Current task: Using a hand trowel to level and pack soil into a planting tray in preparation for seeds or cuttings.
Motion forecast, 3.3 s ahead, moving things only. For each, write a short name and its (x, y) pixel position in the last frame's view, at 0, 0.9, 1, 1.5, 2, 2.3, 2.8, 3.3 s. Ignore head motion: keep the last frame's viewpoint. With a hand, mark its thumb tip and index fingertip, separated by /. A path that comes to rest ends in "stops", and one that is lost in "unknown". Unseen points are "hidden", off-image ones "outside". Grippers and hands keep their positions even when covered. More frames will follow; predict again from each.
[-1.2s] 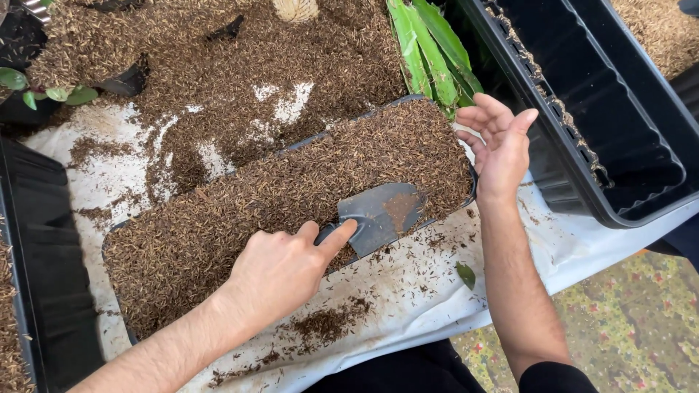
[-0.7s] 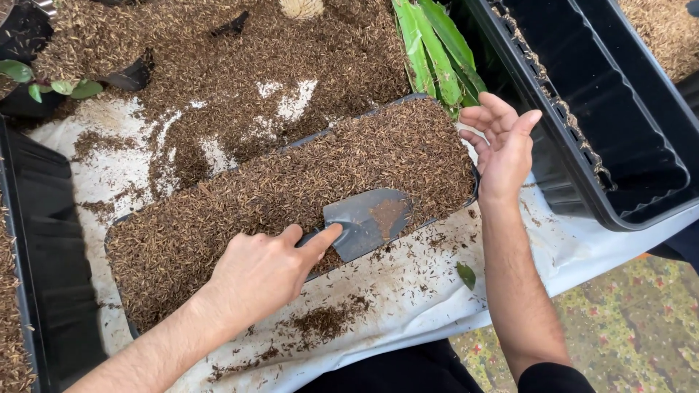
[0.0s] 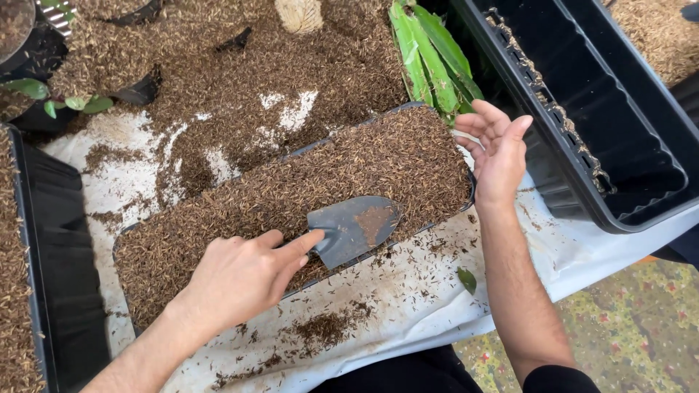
dark metal hand trowel: (345, 231) (405, 172) (401, 175) (387, 181) (370, 191) (358, 197) (339, 206) (320, 222)
left hand: (304, 262)/(321, 232) (369, 195)/(384, 179) (365, 199)/(380, 181) (350, 207)/(367, 187) (335, 218)/(351, 197) (320, 228)/(336, 204) (301, 236)/(319, 214) (283, 256)/(300, 231)

